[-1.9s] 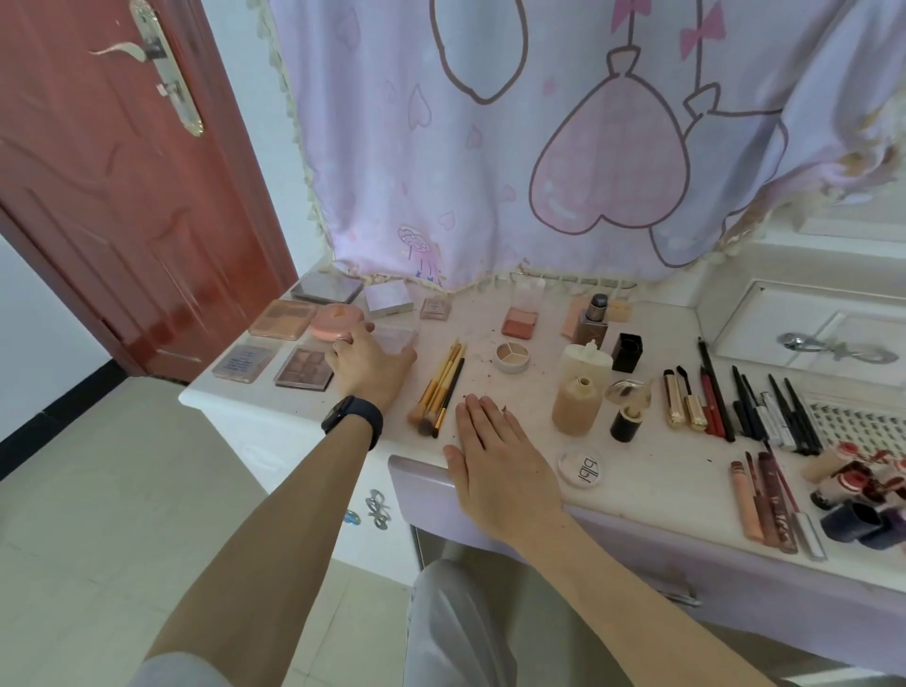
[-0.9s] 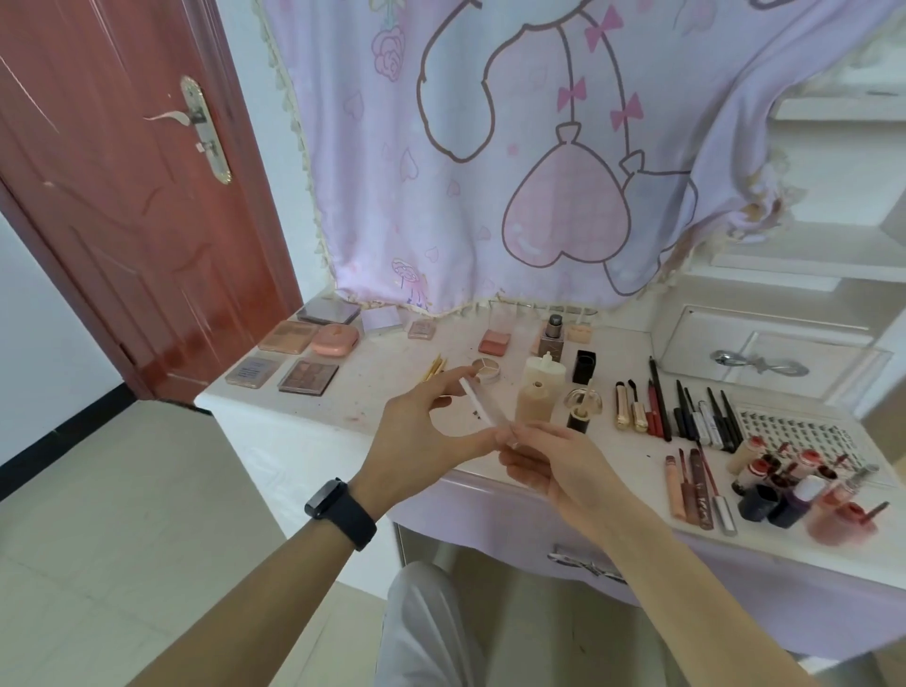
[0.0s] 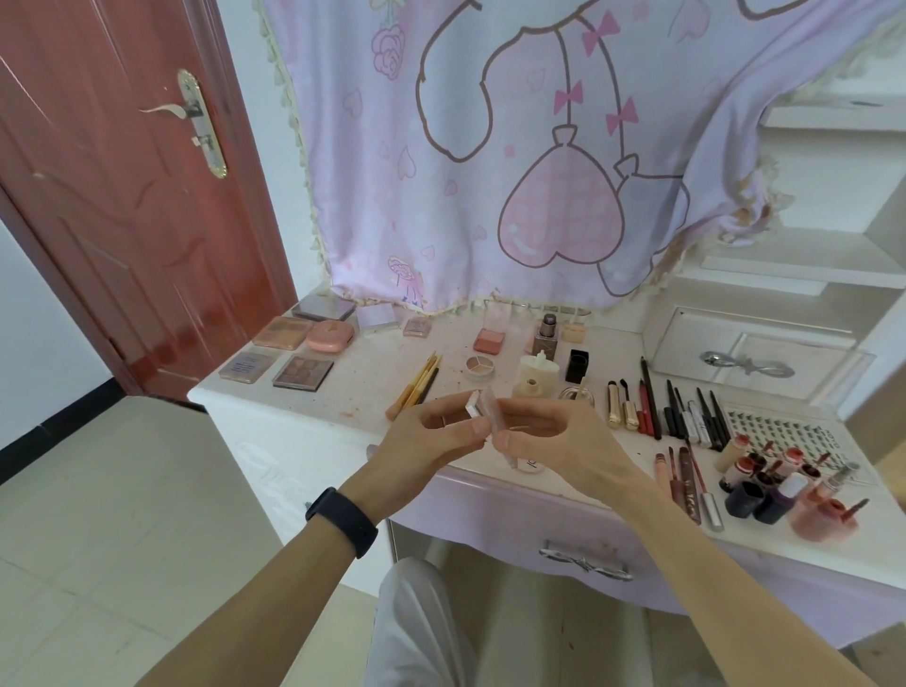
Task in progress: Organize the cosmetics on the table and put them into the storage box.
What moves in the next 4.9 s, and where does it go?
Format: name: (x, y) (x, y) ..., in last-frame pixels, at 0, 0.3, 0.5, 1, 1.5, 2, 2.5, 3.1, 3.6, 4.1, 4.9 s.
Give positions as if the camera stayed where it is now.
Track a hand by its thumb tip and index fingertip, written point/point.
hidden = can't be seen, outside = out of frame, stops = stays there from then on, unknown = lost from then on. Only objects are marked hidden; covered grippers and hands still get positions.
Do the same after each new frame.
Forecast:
white nine-pan eyeshadow palette with clear lid: (486, 412) (475, 402) (462, 394) (457, 405) stops
small square single eyeshadow: (416, 327) (416, 327) (416, 327) (416, 327) (416, 327) (416, 327) (416, 327) (416, 327) (415, 319) (427, 399) (484, 448)
left hand: (492, 424)/(495, 405) (470, 416)/(463, 382) (456, 421)/(433, 373) (472, 422)/(433, 412) (477, 431)/(435, 407) (471, 433)/(436, 415) (471, 433)/(432, 408) (383, 357)/(380, 336) (384, 361)/(383, 339) (413, 385)/(423, 409) (488, 475)/(490, 423)
right hand: (493, 435)/(490, 398) (498, 405)/(501, 362) (495, 372)/(488, 355) (487, 347)/(476, 350) (501, 355)/(492, 366) (502, 365)/(485, 372) (494, 374)/(480, 377) (418, 324)/(417, 319) (402, 320)/(411, 324) (426, 412)/(423, 389) (489, 448)/(485, 454)

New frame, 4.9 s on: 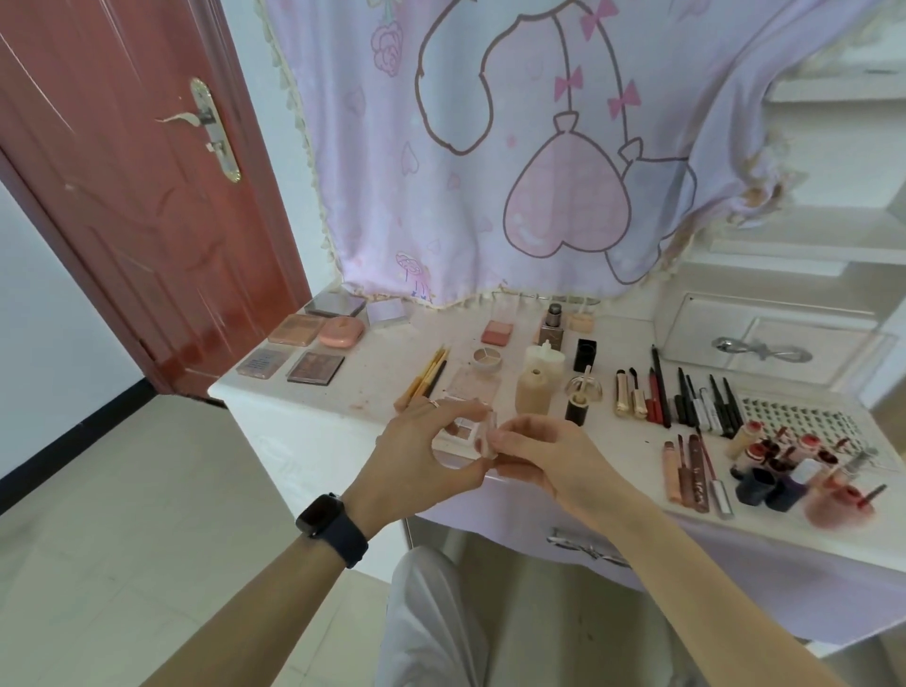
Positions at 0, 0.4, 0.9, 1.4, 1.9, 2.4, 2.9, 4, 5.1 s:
small square single eyeshadow: (486, 436) (482, 439) (480, 414) (458, 416) (439, 398) (425, 369) (457, 319) stops
left hand: (489, 462)/(491, 412) (485, 438)/(483, 416) (461, 418)/(466, 400) (427, 385)/(448, 392) (421, 391)/(425, 389) (413, 350)/(419, 347) (417, 342)/(420, 324) stops
right hand: (489, 436)/(487, 442) (483, 454)/(486, 434) (492, 414)/(479, 400) (473, 417)/(463, 396) (452, 407)/(456, 392) (430, 350)/(432, 348) (470, 305)/(461, 303) (473, 307)/(467, 301) (466, 302)/(468, 295)

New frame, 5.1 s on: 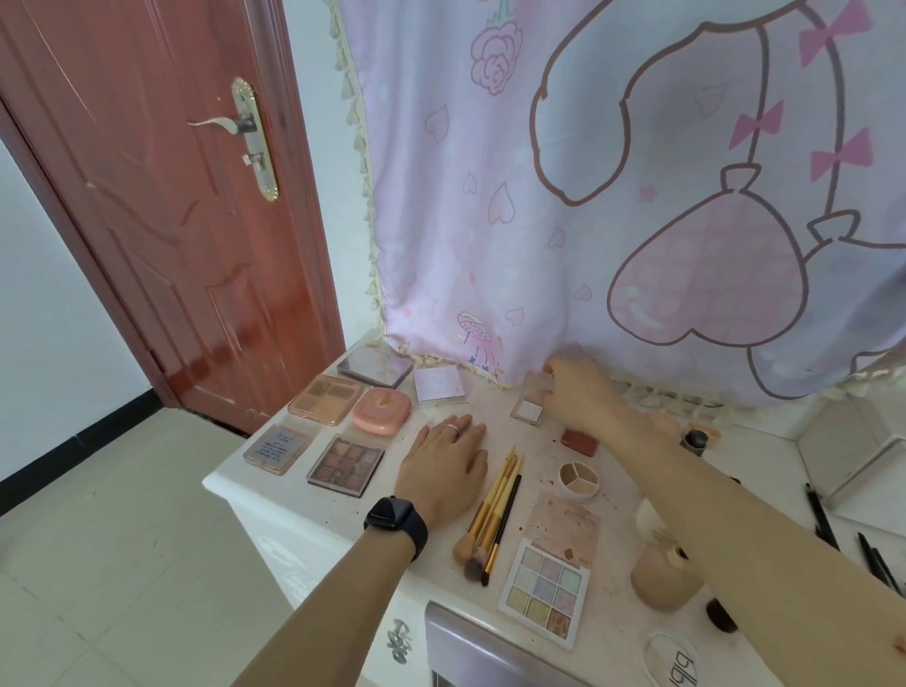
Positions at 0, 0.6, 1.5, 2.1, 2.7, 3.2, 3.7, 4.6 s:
lavender square mirror compact: (439, 384) (447, 379) (575, 545) (655, 667) outside outside (598, 648) (545, 562)
left hand: (482, 445)/(486, 417) (450, 402)/(442, 366) (585, 610)/(543, 485) (678, 656)/(631, 580) outside/(621, 579) outside/(618, 630) (609, 617)/(603, 608) (547, 523)/(560, 553)
right hand: (547, 390)/(548, 379) (457, 453)/(461, 418) (600, 572)/(590, 550) outside/(648, 652) outside/(625, 598) outside/(621, 623) (608, 676)/(577, 591) (554, 591)/(540, 534)

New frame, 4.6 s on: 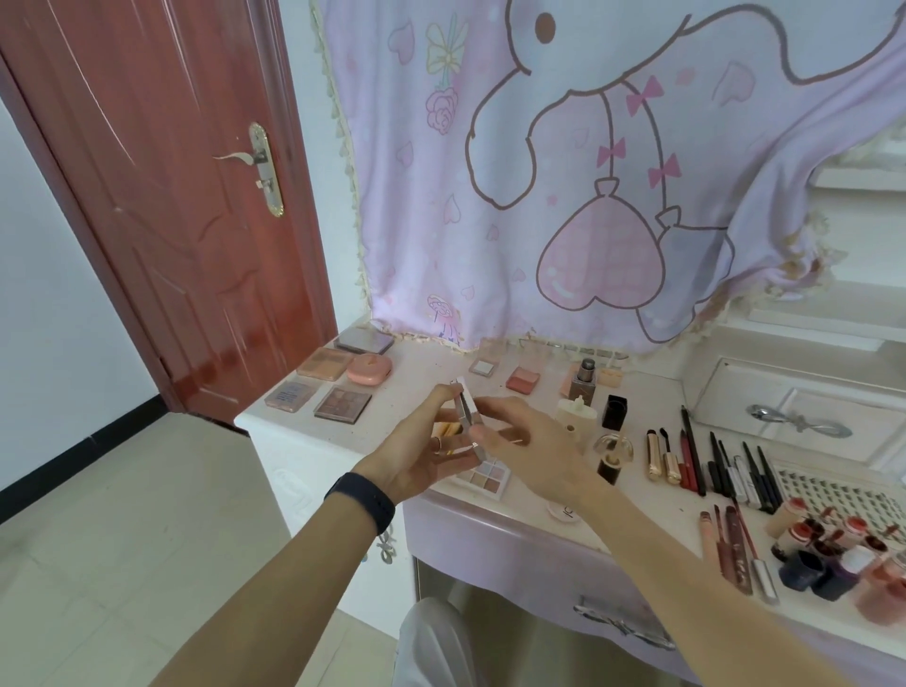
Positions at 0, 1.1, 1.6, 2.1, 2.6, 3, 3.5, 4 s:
lavender square mirror compact: (469, 415) (453, 408) (448, 413) (451, 408) (448, 405) (444, 369) (439, 341) (441, 335)
left hand: (468, 390)/(482, 417) (454, 413)/(471, 412) (424, 418)/(435, 423) (445, 415)/(433, 400) (437, 425)/(422, 397) (442, 404)/(416, 384) (444, 361)/(413, 358) (448, 357)/(419, 355)
right hand: (471, 424)/(465, 399) (455, 396)/(474, 424) (467, 379)/(478, 416) (487, 372)/(485, 412) (483, 369)/(480, 408) (477, 341)/(472, 362) (466, 323)/(465, 335) (474, 317)/(470, 309)

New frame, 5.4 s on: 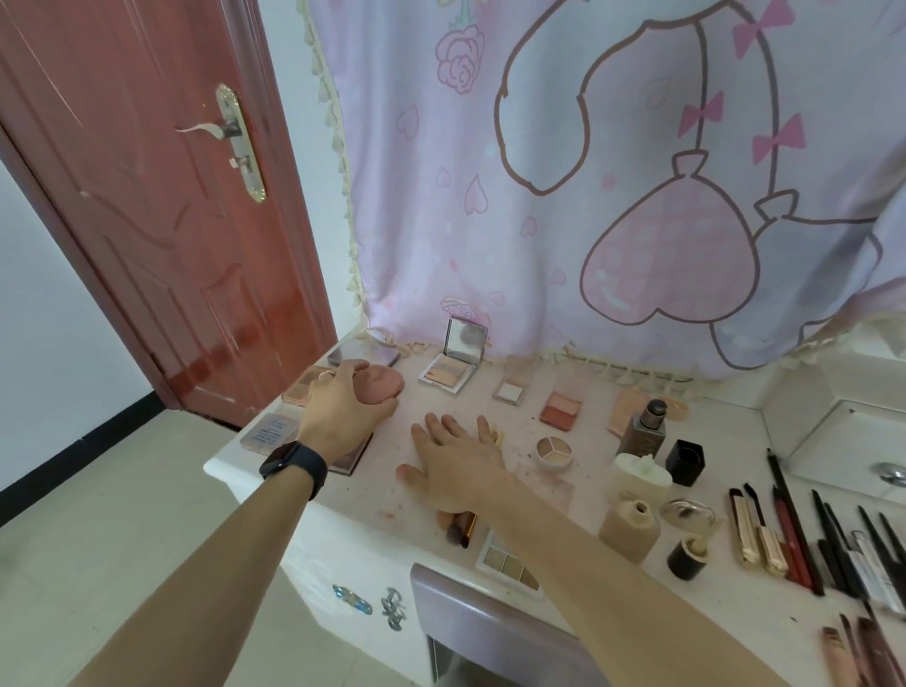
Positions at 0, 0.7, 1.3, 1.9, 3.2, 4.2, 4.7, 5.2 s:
rounded pink powder compact: (377, 384) (485, 486) (557, 556) (567, 546) (520, 547) (472, 527) (448, 519) (459, 487)
left hand: (399, 402)/(366, 368) (512, 544)/(479, 435) (576, 577)/(543, 525) (582, 562)/(557, 511) (484, 496)/(499, 526) (443, 477)/(458, 505) (453, 455)/(452, 507) (480, 482)/(454, 454)
right hand: (404, 459)/(418, 418) (519, 497)/(507, 473) (608, 598)/(574, 555) (601, 572)/(560, 523) (585, 511)/(538, 593) (498, 512)/(498, 546) (477, 515)/(464, 520) (483, 495)/(478, 488)

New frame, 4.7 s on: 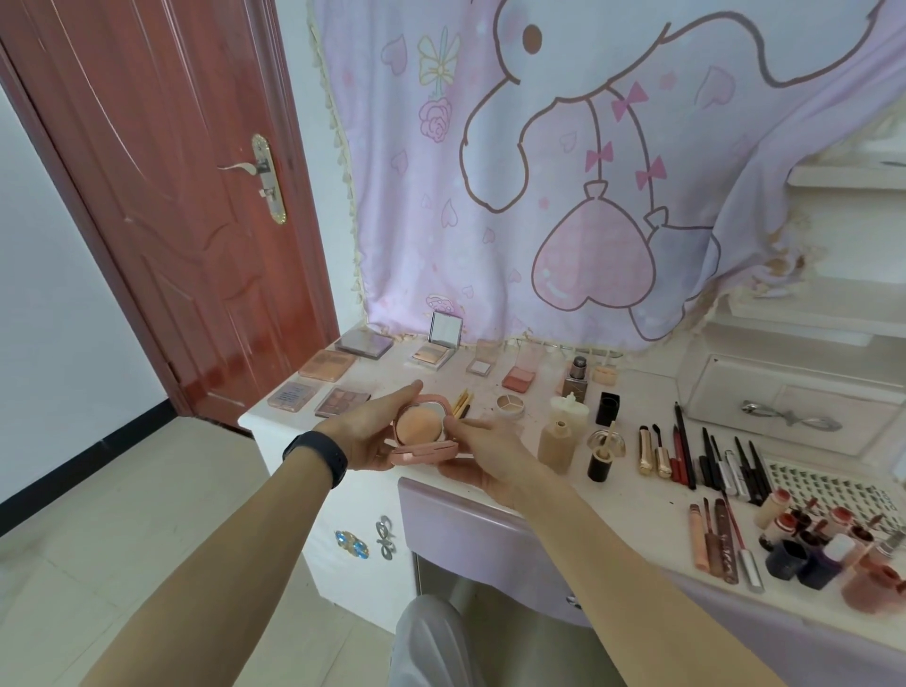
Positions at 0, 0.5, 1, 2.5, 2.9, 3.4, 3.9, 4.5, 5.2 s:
rounded pink powder compact: (423, 431) (431, 407) (433, 413) (430, 398) (403, 351) (414, 355) (409, 355) stops
dark brown eyeshadow palette: (341, 402) (341, 402) (341, 402) (341, 402) (341, 402) (341, 402) (341, 402) (347, 399) (437, 411)
left hand: (426, 383)/(427, 424) (444, 399)/(428, 385) (446, 417)/(429, 390) (437, 446)/(414, 414) (418, 386)/(390, 363) (425, 384)/(400, 373) (426, 385)/(392, 361) (359, 408)/(337, 396) (444, 437)/(424, 378)
right hand: (443, 423)/(435, 431) (447, 409)/(444, 409) (452, 409)/(445, 410) (455, 400)/(449, 398) (467, 374)/(467, 370) (453, 384)/(467, 397) (449, 384)/(464, 393) (381, 439)/(404, 421) (456, 416)/(452, 415)

